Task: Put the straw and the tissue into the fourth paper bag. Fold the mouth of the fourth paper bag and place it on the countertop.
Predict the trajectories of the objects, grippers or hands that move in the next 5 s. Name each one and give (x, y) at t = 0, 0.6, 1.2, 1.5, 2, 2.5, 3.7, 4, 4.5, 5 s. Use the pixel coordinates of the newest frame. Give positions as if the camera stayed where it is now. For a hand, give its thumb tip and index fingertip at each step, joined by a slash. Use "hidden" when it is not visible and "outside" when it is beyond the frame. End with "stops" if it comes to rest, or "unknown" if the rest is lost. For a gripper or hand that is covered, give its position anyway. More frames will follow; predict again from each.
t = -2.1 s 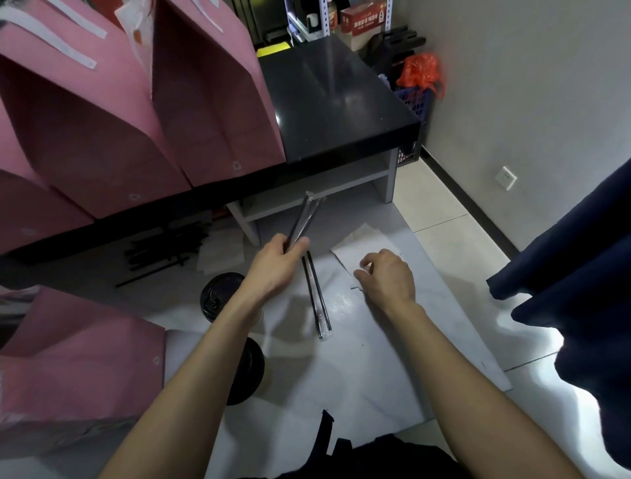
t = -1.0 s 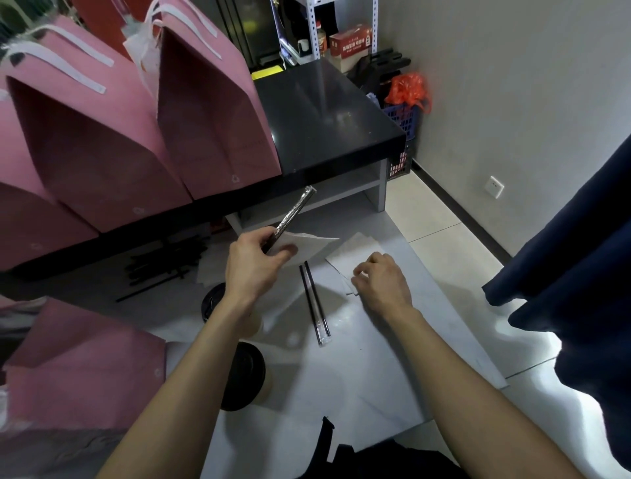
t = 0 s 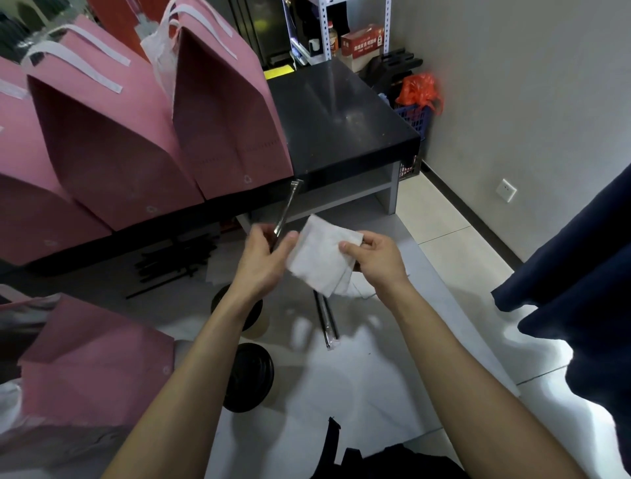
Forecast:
pink paper bag with white handles: (74, 385) (74, 385) outside (12, 417) outside outside (8, 410) (28, 403) (30, 400) (20, 404)
pair of wrapped black straws: (283, 217) (288, 217) outside outside hidden hidden hidden hidden hidden hidden
white tissue: (320, 255) (282, 217) outside outside hidden hidden hidden hidden hidden hidden
white tissue: (327, 259) (285, 220) outside outside hidden hidden hidden hidden hidden hidden
left hand: (294, 233)/(282, 234) (279, 247)/(266, 247) outside outside outside outside outside outside outside outside
right hand: (342, 248)/(341, 242) (286, 225)/(286, 233) outside outside (25, 333)/(36, 329) outside/(18, 380) (53, 365)/(58, 318) (87, 340)/(73, 317) (89, 340)/(67, 316) (93, 339)/(62, 326)

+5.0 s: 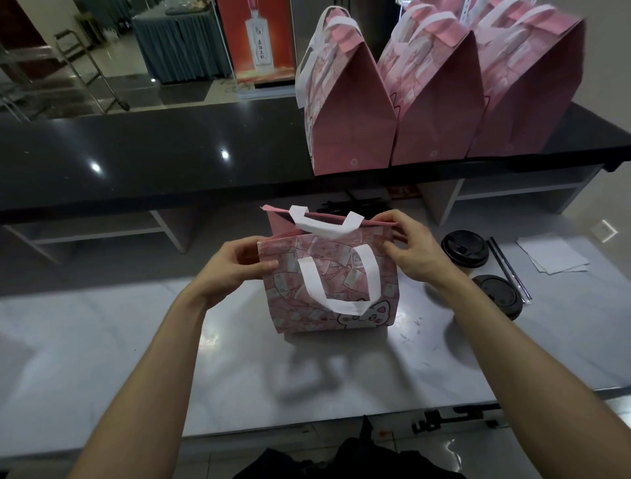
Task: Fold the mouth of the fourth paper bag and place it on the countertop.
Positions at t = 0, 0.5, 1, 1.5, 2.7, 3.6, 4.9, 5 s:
pink paper bag with white handles: (330, 275) (328, 273) (334, 280) (334, 279) (335, 284) stops
left hand: (280, 260)/(281, 250) (280, 242)/(267, 232) (285, 249)/(273, 239) (285, 252)/(282, 238) (291, 250)/(286, 247) (322, 255)/(319, 246) (285, 259)/(286, 245) (279, 257)/(282, 246)
right hand: (377, 242)/(371, 224) (380, 242)/(372, 216) (383, 245)/(383, 233) (366, 250)/(370, 227) (376, 244)/(373, 242) (340, 254)/(344, 247) (380, 250)/(376, 237) (378, 252)/(374, 234)

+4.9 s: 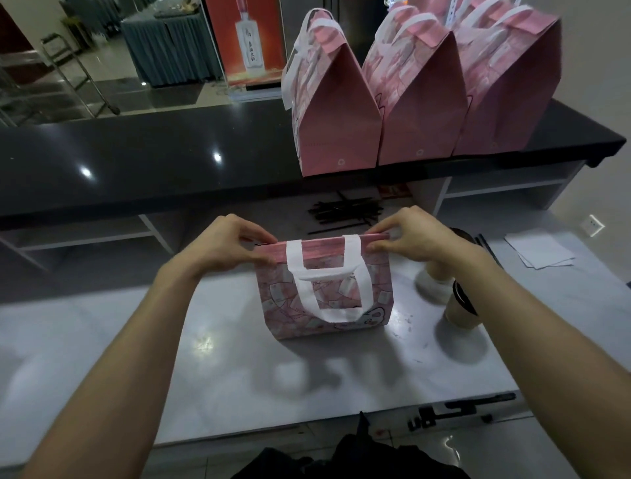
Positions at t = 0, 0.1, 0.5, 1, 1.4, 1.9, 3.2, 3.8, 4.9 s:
pink paper bag with white handles: (324, 286) (322, 285) (324, 286) (323, 291) (322, 295) (309, 281) (184, 210) (220, 141) (250, 117)
left hand: (275, 260)/(276, 246) (269, 258)/(272, 247) (265, 248)/(270, 242) (288, 219)/(289, 214) (310, 264)/(315, 251) (266, 210)/(276, 192) (177, 297)/(131, 204) (213, 198)/(181, 133) (241, 170)/(203, 115)
right hand: (369, 249)/(364, 236) (367, 251)/(363, 233) (369, 237)/(365, 236) (350, 206)/(348, 200) (317, 248)/(329, 250) (361, 263)/(347, 272) (203, 299)/(241, 187) (241, 197)/(269, 127) (284, 266)/(294, 245)

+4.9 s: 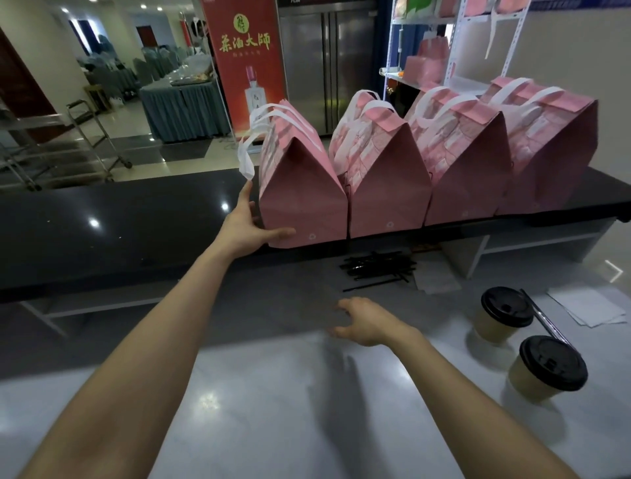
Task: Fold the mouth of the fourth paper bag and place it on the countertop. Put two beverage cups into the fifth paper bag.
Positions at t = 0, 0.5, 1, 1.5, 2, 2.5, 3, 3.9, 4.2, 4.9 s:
pink paper bag with white handles: outside outside outside outside outside (51, 411) (58, 421) (190, 382) (306, 353) (403, 322)
left hand: (295, 235)/(252, 182) (111, 395)/(98, 370) outside outside outside outside (16, 371)/outside (152, 305)/(166, 303) (262, 276)/(281, 274) (370, 255)/(366, 243)
right hand: (330, 331)/(336, 306) (194, 363)/(194, 335) outside outside outside outside/(62, 369) (52, 398)/(64, 393) (243, 329)/(260, 353) (364, 301)/(374, 316) (488, 268)/(494, 269)

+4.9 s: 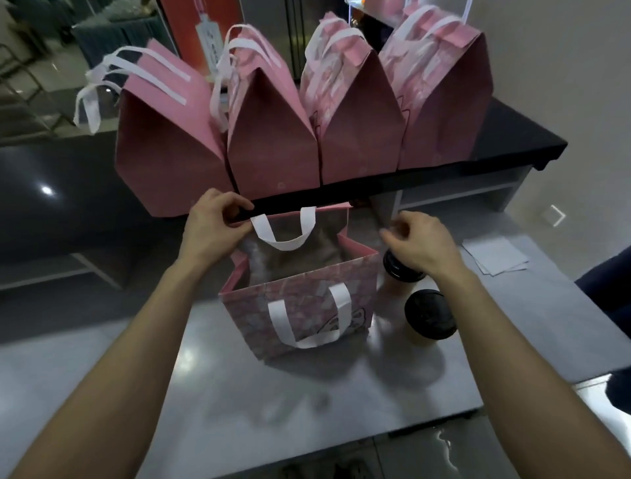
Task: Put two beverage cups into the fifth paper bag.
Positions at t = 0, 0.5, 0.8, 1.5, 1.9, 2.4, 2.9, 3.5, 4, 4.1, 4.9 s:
pink paper bag with white handles: (301, 286) (305, 288) (303, 291) (280, 282) (280, 288) (288, 293) (291, 300) (292, 292) (290, 284) (290, 281) (286, 280)
brown paper cup with black lid: (400, 274) (391, 204) (303, 181) (267, 291) (257, 305) hidden hidden hidden (261, 289) stops
brown paper cup with black lid: (428, 318) (428, 318) (428, 318) (428, 318) (428, 318) (428, 318) (428, 321) (323, 196) (293, 252) (289, 255) (303, 277)
left hand: (256, 223)/(253, 210) (251, 262)/(228, 252) (262, 295)/(249, 237) (260, 333)/(231, 227) (255, 335)/(228, 229) (247, 283)/(244, 246) (352, 256)/(341, 236) (260, 275)/(255, 257) (276, 299)/(253, 210) (277, 301)/(251, 208) (276, 306)/(255, 213)
right hand: (380, 229)/(392, 229) (368, 202)/(409, 186) (323, 155)/(331, 135) (275, 313)/(261, 272) (275, 327)/(248, 281) (271, 259)/(267, 254) (405, 328)/(410, 277) (313, 169)/(314, 150) (286, 271)/(272, 222) (287, 273)/(267, 228) (303, 274)/(289, 249)

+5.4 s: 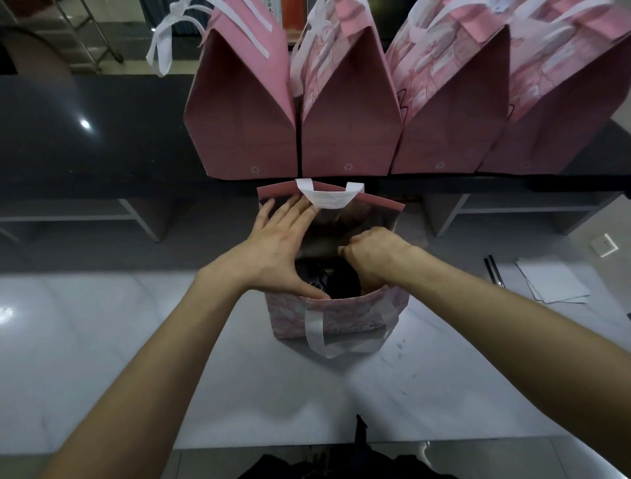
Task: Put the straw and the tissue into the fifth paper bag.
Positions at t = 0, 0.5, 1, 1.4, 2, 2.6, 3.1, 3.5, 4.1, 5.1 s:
pair of wrapped black straws: (494, 272) (494, 272) (484, 292) (487, 285) (477, 270) (534, 260) (522, 249) (481, 263) (484, 263) (479, 243)
white tissue: (552, 279) (552, 279) (552, 279) (552, 279) (545, 273) (557, 285) (552, 306) (515, 316) (518, 300) (509, 286)
white tissue: hidden hidden hidden hidden hidden hidden hidden outside outside (576, 313)
left hand: (332, 292)/(318, 197) (409, 235)/(396, 224) (478, 264)/(464, 250) (491, 277)/(489, 285) (483, 272)/(487, 273) (547, 293)/(542, 256) (541, 267)/(534, 263) (494, 279)/(487, 275) (497, 284)/(492, 278) (495, 253)/(478, 250)
right hand: (352, 273)/(342, 253) (459, 224)/(448, 225) (498, 307)/(506, 309) (496, 298)/(503, 305) (554, 279)/(546, 281) (565, 270)/(562, 277) (575, 263)/(552, 280) (522, 297)/(518, 291) (520, 281)/(523, 271) (512, 284)/(515, 278)

